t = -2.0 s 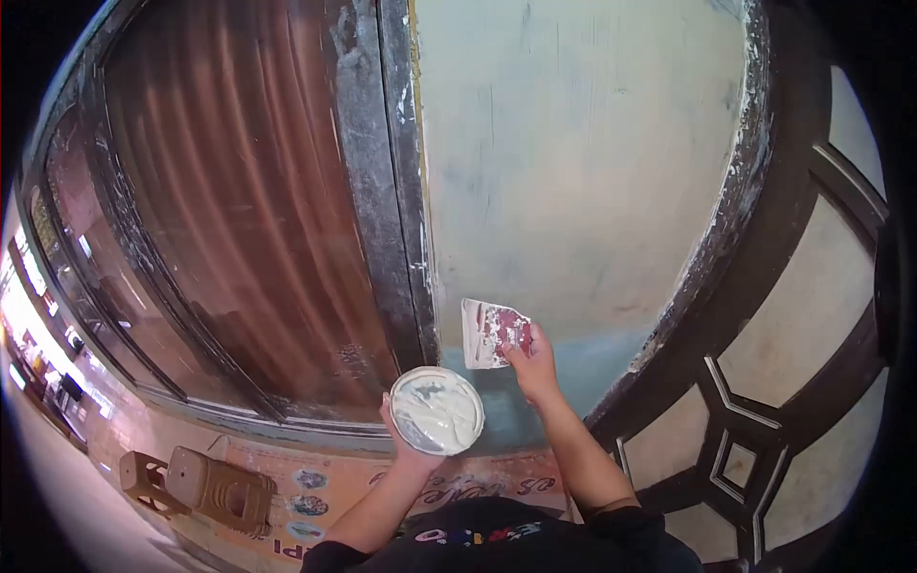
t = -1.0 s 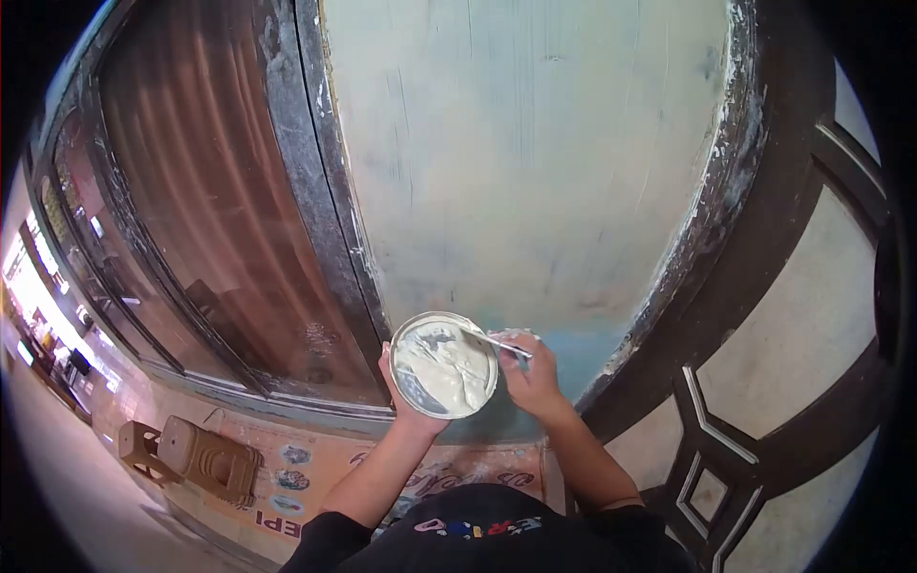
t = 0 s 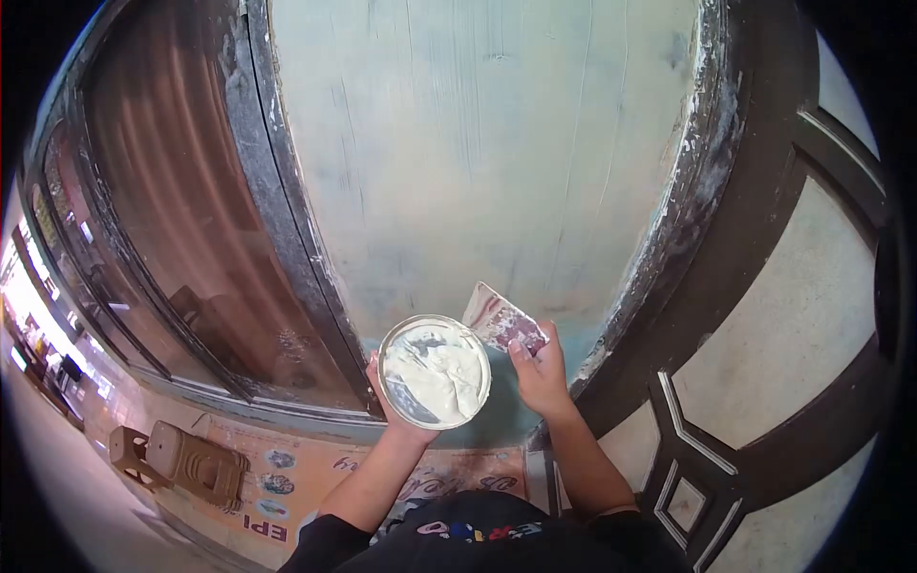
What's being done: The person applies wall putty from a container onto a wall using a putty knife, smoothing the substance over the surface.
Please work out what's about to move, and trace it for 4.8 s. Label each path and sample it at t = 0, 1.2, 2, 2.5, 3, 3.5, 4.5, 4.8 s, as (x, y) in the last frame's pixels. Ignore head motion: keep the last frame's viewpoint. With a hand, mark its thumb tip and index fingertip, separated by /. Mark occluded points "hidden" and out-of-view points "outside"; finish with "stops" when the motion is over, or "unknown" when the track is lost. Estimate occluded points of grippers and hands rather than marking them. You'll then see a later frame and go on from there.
round container of white putty: (434, 372) (412, 344) (381, 342) (366, 350) (342, 347) (333, 345) (430, 359) (451, 360)
red-handled putty knife: (503, 321) (408, 306) (359, 317) (390, 320) (377, 337) (368, 345) (443, 315) (467, 310)
left hand: (372, 350)/(427, 328) (363, 307)/(423, 301) (338, 311)/(387, 299) (326, 326)/(366, 310) (302, 332)/(337, 314) (293, 331)/(329, 313) (378, 341)/(423, 322) (396, 343)/(438, 323)
right hand: (512, 341)/(518, 329) (442, 315)/(423, 295) (393, 326)/(372, 308) (402, 327)/(399, 288) (383, 340)/(390, 310) (396, 365)/(377, 341) (461, 321)/(471, 320) (488, 316)/(502, 314)

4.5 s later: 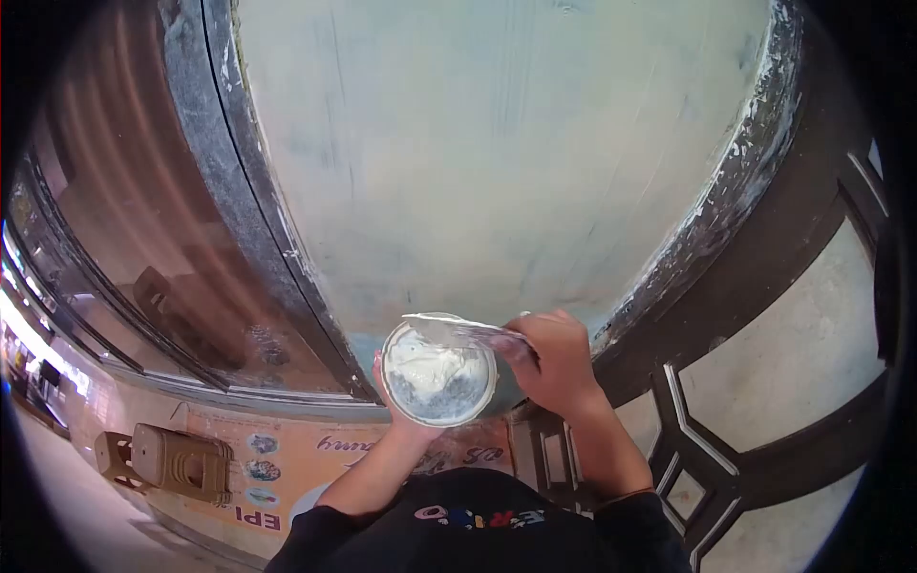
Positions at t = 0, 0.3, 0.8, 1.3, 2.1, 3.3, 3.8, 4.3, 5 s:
round container of white putty: (438, 371) (463, 370) (492, 369) (481, 361) (450, 335) (492, 380) (494, 397) (488, 409) (500, 411)
red-handled putty knife: (466, 334) (498, 330) (524, 327) (514, 312) (490, 295) (577, 305) (572, 315) (553, 339) (564, 320)
left hand: (375, 352)/(427, 326) (397, 353)/(446, 327) (430, 362)/(473, 332) (417, 355)/(461, 322) (385, 319)/(435, 289) (435, 373)/(474, 342) (442, 389)/(480, 360) (438, 399)/(477, 372) (447, 405)/(487, 378)
right hand: (490, 344)/(500, 340) (525, 338)/(538, 334) (558, 326)/(570, 325) (545, 314)/(550, 301) (530, 301)/(538, 291) (588, 319)/(580, 328) (582, 331)/(577, 341) (564, 354)/(558, 361) (572, 335)/(565, 338)

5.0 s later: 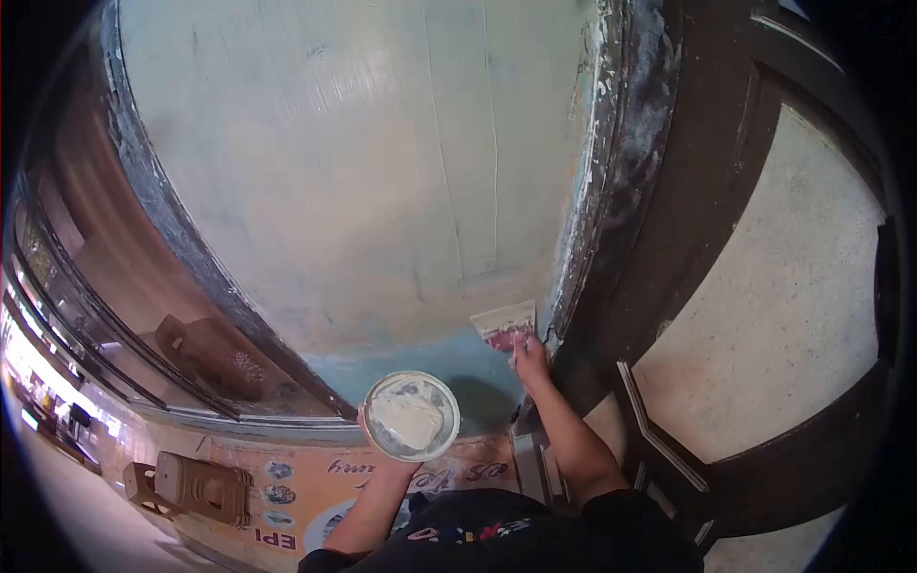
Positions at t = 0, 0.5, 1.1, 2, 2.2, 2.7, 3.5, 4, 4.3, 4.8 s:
round container of white putty: (411, 415) (420, 416) (405, 405) (358, 358) (353, 352) (354, 353) (364, 360) (362, 362) (365, 366) (368, 373)
red-handled putty knife: (506, 325) (499, 334) (458, 342) (360, 325) (361, 323) (512, 127) outside outside outside outside
left hand: (357, 408)/(397, 384) (368, 406)/(408, 383) (353, 396)/(391, 372) (306, 340)/(349, 315) (299, 336)/(345, 309) (300, 339)/(344, 313) (311, 348)/(354, 325) (308, 349)/(351, 324) (312, 354)/(355, 331) (317, 359)/(360, 337)
right hand: (516, 340)/(511, 343) (507, 347)/(507, 355) (471, 355)/(475, 351) (367, 331)/(368, 312) (370, 325)/(374, 306) (538, 134)/(553, 121) outside outside outside outside

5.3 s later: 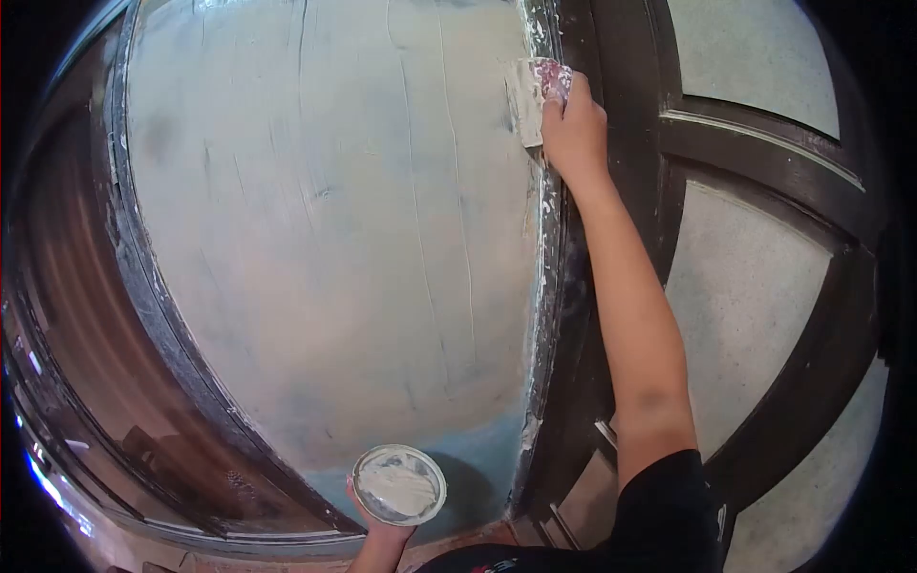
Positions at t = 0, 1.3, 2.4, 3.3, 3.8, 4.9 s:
round container of white putty: (398, 484) (394, 505) (398, 528) (408, 570) outside (407, 526)
red-handled putty knife: (539, 93) (503, 4) (498, 163) (497, 421) (491, 364) (486, 101)
left hand: (345, 477)/(384, 453) (340, 503)/(376, 476) (346, 522)/(386, 500) (352, 564)/(394, 543) outside/(377, 548) (359, 520)/(396, 499)
right hand: (554, 97)/(564, 82) (528, 18)/outside (512, 199)/(497, 174) (498, 440)/(491, 429) (509, 382)/(500, 369) (502, 133)/(489, 115)

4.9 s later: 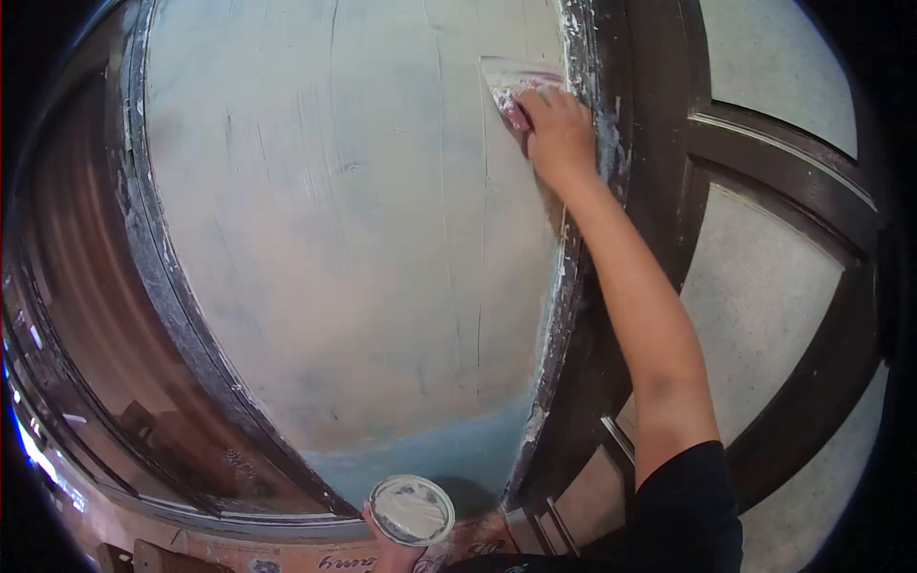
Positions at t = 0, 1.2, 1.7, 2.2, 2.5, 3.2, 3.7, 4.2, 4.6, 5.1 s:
round container of white putty: (411, 511) (421, 546) (407, 533) (401, 528) (410, 526) (410, 549) (412, 516) (421, 469) (413, 457) (411, 458)
red-handled putty knife: (519, 86) (507, 418) (509, 32) (467, 27) (492, 225) (483, 433) (488, 402) (478, 402) (469, 423) (516, 251)
left hand: (362, 504)/(401, 484) (366, 539)/(408, 517) (353, 534)/(388, 507) (351, 529)/(384, 502) (358, 521)/(395, 498) (360, 544)/(398, 522) (355, 511)/(395, 486) (359, 464)/(405, 433) (349, 454)/(394, 421) (350, 457)/(393, 423)
right hand: (533, 118)/(520, 100) (512, 435)/(505, 422) (544, 59)/(531, 37) (481, 57)/(467, 36) (496, 270)/(485, 241) (484, 456)/(477, 441) (502, 406)/(498, 390) (492, 412)/(492, 402) (490, 432)/(481, 418) (548, 275)/(537, 248)

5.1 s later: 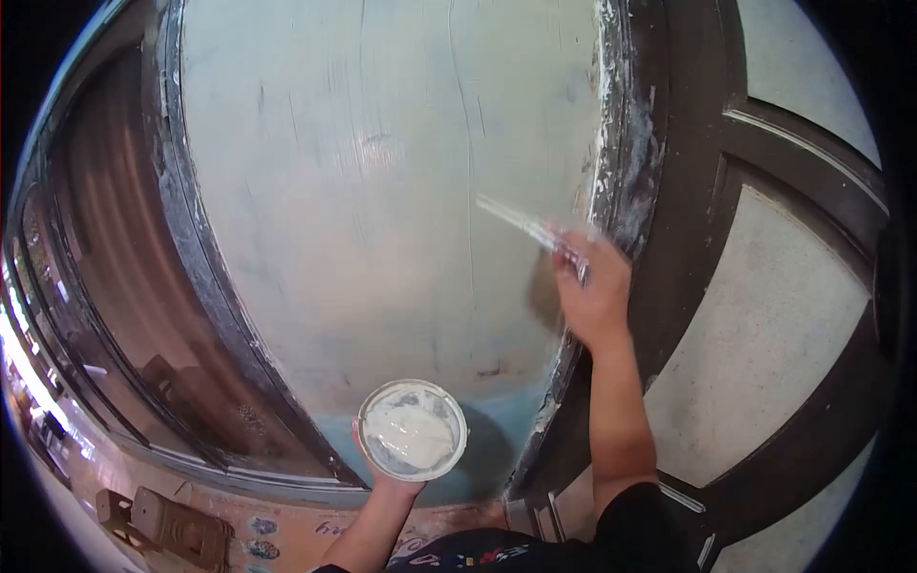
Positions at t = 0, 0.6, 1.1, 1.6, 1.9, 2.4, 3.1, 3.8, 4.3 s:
round container of white putty: (411, 430) (393, 443) (412, 456) (412, 488) (414, 500) (392, 512) (376, 498) (383, 505) (380, 508)
red-handled putty knife: (533, 232) outside (530, 95) (524, 309) (513, 388) (504, 364) outside (493, 273) (484, 390)
left hand: (352, 421)/(399, 393) (338, 436)/(377, 410) (363, 440)/(406, 424) (365, 469)/(409, 457) (365, 480)/(411, 468) (343, 498)/(387, 482) (325, 495)/(362, 470) (335, 494)/(375, 477) (325, 513)/(363, 499)
right hand: (564, 260)/(554, 231) outside (549, 134)/(534, 108) (520, 342)/(519, 321) (508, 414)/(509, 398) (521, 380)/(520, 368) outside (493, 309)/(490, 292) (480, 413)/(478, 401)

